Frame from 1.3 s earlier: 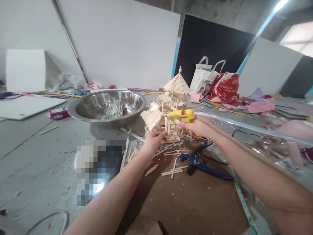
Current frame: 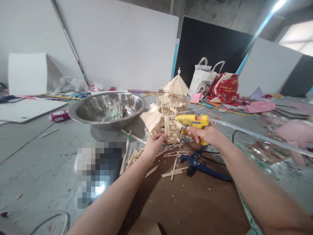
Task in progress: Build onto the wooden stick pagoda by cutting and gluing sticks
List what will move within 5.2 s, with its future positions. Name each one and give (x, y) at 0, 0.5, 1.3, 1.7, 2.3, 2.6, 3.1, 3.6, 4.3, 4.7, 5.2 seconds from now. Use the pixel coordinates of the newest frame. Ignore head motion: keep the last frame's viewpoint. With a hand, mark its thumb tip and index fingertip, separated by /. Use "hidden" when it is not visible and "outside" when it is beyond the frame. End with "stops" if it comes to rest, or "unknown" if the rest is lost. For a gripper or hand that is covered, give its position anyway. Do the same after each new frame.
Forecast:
yellow hot glue gun: (195, 121) (203, 121) (205, 122) (205, 123) (204, 122) (203, 122) (202, 122) (202, 123) (200, 123) (199, 121) (186, 117)
short wooden stick: (174, 170) (174, 170) (169, 134) (162, 126) (163, 124) (164, 125) (164, 124) (164, 124) (164, 124) (164, 124) (162, 120)
left hand: (167, 135)/(168, 141) (169, 161)/(166, 163) (167, 144)/(166, 150) (163, 134)/(162, 140) (166, 132)/(165, 136) (165, 132)/(165, 136) (166, 132)/(165, 135) (166, 131)/(166, 134) (166, 132)/(166, 134) (167, 132)/(165, 135) (165, 133)/(164, 138)
right hand: (190, 129)/(193, 136) (196, 127)/(195, 130) (198, 130)/(198, 134) (198, 129)/(197, 134) (197, 129)/(197, 134) (197, 130)/(197, 135) (196, 131)/(196, 136) (197, 132)/(195, 135) (196, 132)/(195, 137) (193, 129)/(192, 133) (182, 126)/(188, 133)

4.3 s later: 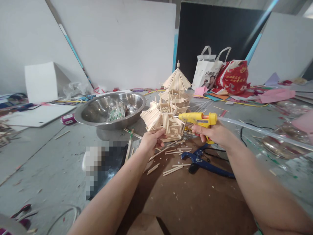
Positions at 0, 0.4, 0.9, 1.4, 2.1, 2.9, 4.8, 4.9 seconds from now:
yellow hot glue gun: (200, 119) (198, 118) (185, 113) (179, 113) (181, 114) (181, 123) (180, 114) (180, 114)
right hand: (196, 129)/(195, 134) (192, 125)/(192, 129) (181, 123)/(187, 130) (174, 121)/(175, 119) (176, 121)/(177, 119) (177, 133)/(184, 134) (175, 122)/(177, 123) unknown

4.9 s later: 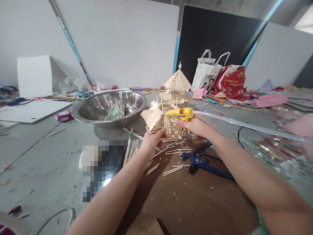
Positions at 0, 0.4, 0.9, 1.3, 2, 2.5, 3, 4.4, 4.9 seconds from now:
yellow hot glue gun: (182, 114) (181, 114) (183, 114) (183, 114) (185, 114) (196, 114) (198, 118) (190, 122) (187, 119)
left hand: (166, 129)/(166, 133) (166, 129)/(166, 135) (166, 130)/(166, 136) (167, 130)/(166, 136) (167, 130)/(166, 135) (163, 130)/(165, 135) (162, 139)/(158, 146) unknown

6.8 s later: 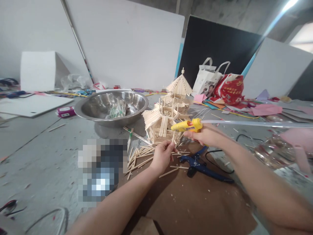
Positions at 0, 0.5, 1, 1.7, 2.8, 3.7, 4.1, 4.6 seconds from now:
yellow hot glue gun: (189, 126) (186, 127) (190, 125) (195, 123) (191, 122) stops
short wooden stick: (174, 136) (173, 136) (172, 134) (168, 129) stops
left hand: (175, 143)/(175, 148) (175, 143)/(175, 148) (174, 141)/(174, 147) (171, 137)/(170, 141) stops
right hand: (185, 134)/(191, 139) (182, 135)/(184, 134) (185, 133)/(189, 137) (189, 128)/(195, 137) (185, 127)/(191, 136) stops

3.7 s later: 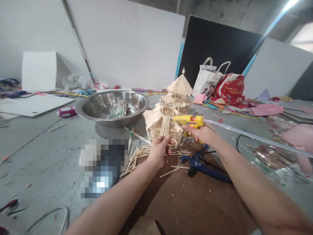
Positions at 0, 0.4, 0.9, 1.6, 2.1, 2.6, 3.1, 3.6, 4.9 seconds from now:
yellow hot glue gun: (191, 121) (190, 121) (190, 121) (191, 122) (191, 122) (191, 122) (199, 122) (207, 124) (203, 126)
left hand: (171, 136)/(169, 140) (171, 136)/(169, 140) (171, 135)/(169, 140) (171, 136)/(168, 139) (170, 135)/(168, 139) (171, 136)/(168, 140) (175, 146)/(173, 149) (169, 154)/(168, 157) (187, 149)/(183, 152)
right hand: (186, 127)/(190, 136) (186, 127)/(191, 137) (186, 128)/(190, 136) (186, 128)/(191, 136) (185, 128)/(191, 136) (185, 128)/(192, 137) (193, 127)/(196, 138) (200, 129)/(199, 135) (192, 136)/(193, 131)

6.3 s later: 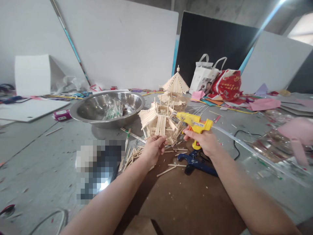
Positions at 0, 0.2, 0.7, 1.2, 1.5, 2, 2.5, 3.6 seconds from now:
yellow hot glue gun: (195, 124) (194, 125) (193, 125) (186, 124) (183, 123) (183, 124) (183, 124) (186, 124)
left hand: (167, 136)/(164, 140) (167, 137)/(163, 140) (167, 137)/(164, 140) (170, 140)/(167, 144) stops

